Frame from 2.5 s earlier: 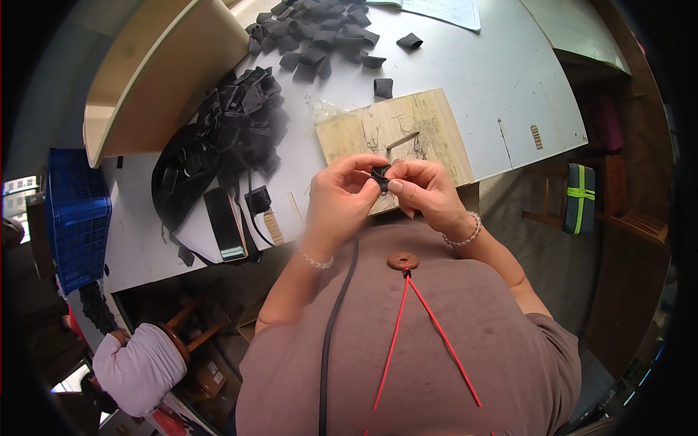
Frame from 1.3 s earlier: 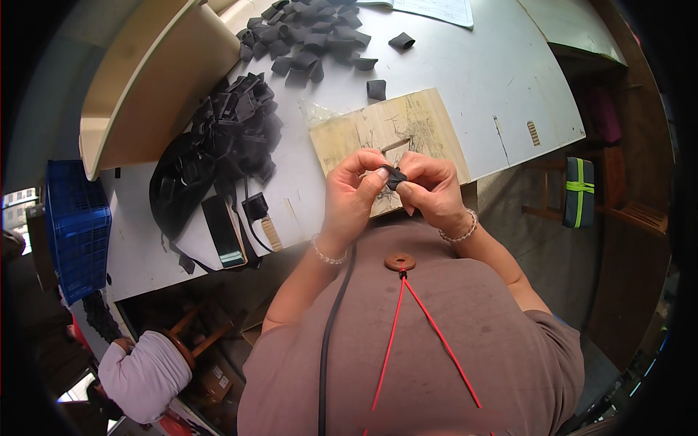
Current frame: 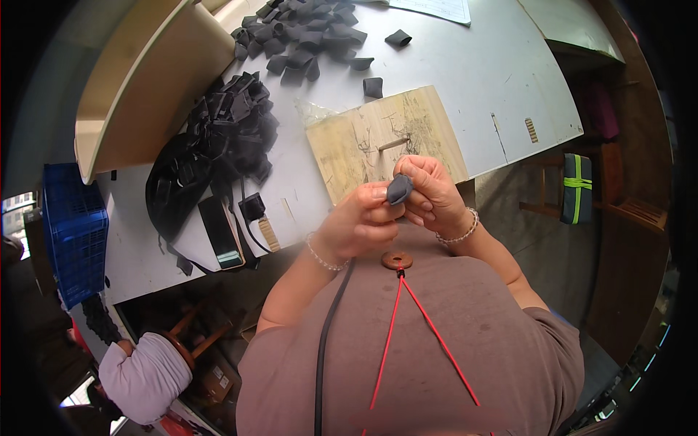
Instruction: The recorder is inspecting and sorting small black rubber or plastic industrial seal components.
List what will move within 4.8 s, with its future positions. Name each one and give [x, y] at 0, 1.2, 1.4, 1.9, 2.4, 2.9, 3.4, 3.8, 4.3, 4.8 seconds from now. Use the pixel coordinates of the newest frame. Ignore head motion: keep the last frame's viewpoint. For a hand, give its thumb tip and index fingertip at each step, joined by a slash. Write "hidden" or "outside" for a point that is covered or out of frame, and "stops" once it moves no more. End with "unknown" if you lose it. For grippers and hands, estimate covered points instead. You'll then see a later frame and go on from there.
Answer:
small black fabric sleeve piece: [399, 190] [420, 146] [421, 145] [418, 150] [401, 146] [404, 142] [407, 145] [404, 141] stops
left hand: [383, 183]/[404, 193] [387, 141]/[376, 103] [422, 165]/[420, 119] [410, 152]/[415, 134] [389, 132]/[406, 121] [371, 126]/[396, 119] [387, 131]/[401, 117] [407, 152]/[411, 126] [395, 151]/[403, 135] [395, 147]/[403, 134]
right hand: [408, 161]/[406, 184] [435, 135]/[427, 150] [435, 135]/[426, 148] [430, 143]/[414, 152] [415, 144]/[406, 158] [423, 141]/[415, 155] [430, 144]/[414, 148] [433, 139]/[417, 150] [420, 147]/[407, 154] [428, 140]/[415, 152]

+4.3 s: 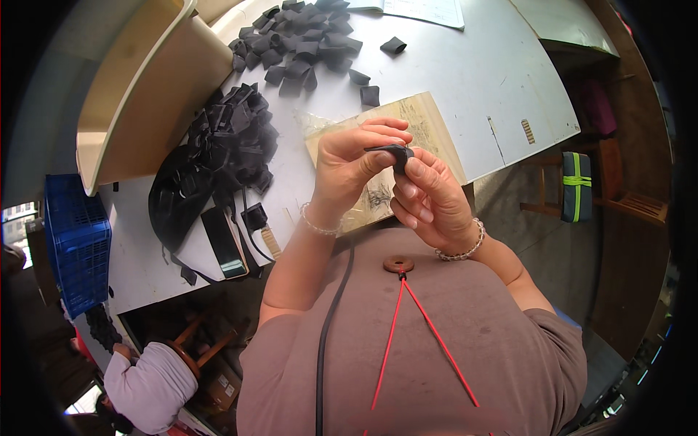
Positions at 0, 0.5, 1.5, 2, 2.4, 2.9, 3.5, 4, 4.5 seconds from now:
small black fabric sleeve piece: [395, 156] [396, 152] [417, 152] [419, 154] [411, 150] [411, 154] [384, 143] [389, 144] [427, 94]
left hand: [391, 159]/[399, 143] [391, 156]/[398, 143] [403, 156]/[402, 140] [408, 158]/[407, 142] [392, 152]/[392, 142] [395, 156]/[389, 131] [373, 142]/[380, 131] unknown
right hand: [415, 155]/[403, 162] [424, 147]/[411, 159] [424, 155]/[433, 146] [426, 161]/[433, 147] [424, 161]/[431, 147] [428, 159]/[437, 145] [394, 152]/[407, 140] [396, 154]/[408, 146] [427, 93]/[440, 85]

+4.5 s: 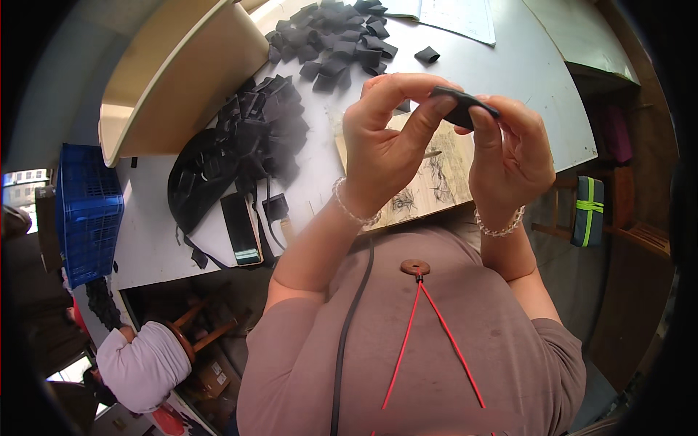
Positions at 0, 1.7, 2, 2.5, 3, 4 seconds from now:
small black fabric sleeve piece: [462, 107] [404, 65] stops
small black fabric sleeve piece: hidden [427, 203] [425, 191] [425, 186] [417, 172] [417, 192]
left hand: [445, 103]/[441, 92] [421, 194]/[414, 170] [428, 207]/[419, 185] [414, 189]/[423, 170] [410, 176]/[412, 158] [407, 194]/[408, 185]
right hand: [465, 106]/[478, 100] [440, 199]/[436, 185] [440, 188]/[444, 187] [430, 189]/[444, 181] [426, 187]/[429, 177] [437, 193]/[423, 201]

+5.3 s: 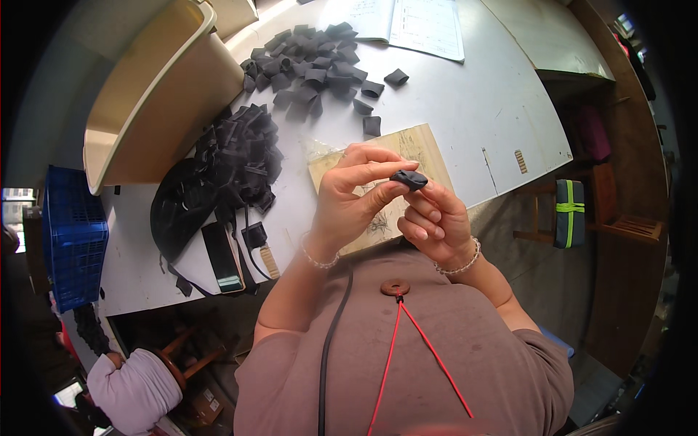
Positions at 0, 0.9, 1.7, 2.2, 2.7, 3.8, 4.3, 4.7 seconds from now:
small black fabric sleeve piece: [410, 179] [408, 190] [406, 187] [392, 180] [389, 184] [382, 183] [377, 178] [388, 182]
left hand: [406, 190]/[410, 162] [404, 193]/[411, 178] [399, 181]/[411, 173] [370, 163]/[398, 166] [363, 166]/[387, 163] [386, 187]/[387, 173] [381, 187]/[383, 169] [386, 189]/[396, 171]
right hand: [426, 179]/[410, 179] [422, 176]/[400, 186] [418, 175]/[403, 190] [411, 179]/[395, 197] [404, 186]/[395, 192] [397, 187]/[403, 176] [390, 185]/[398, 174] [398, 189]/[410, 180]

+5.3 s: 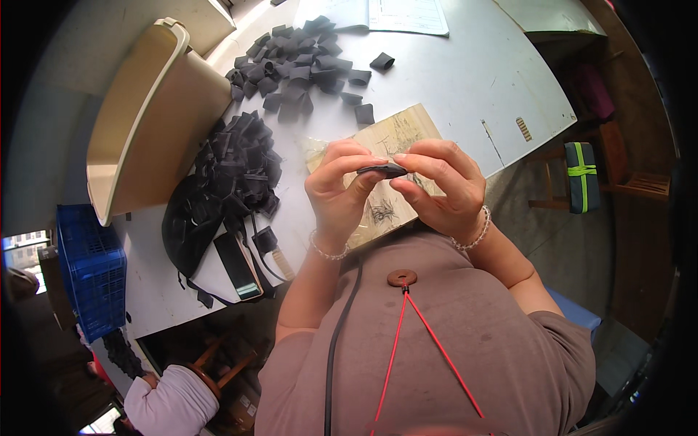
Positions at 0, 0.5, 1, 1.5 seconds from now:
small black fabric sleeve piece: [385, 170] [388, 169] [404, 170] [412, 169]
left hand: [386, 175]/[381, 162] [393, 176]/[384, 158] [405, 182]/[397, 160] [418, 181]/[415, 161]
right hand: [392, 177]/[401, 160] [401, 176]/[409, 167] [410, 171]/[421, 159] [420, 178]/[422, 167]

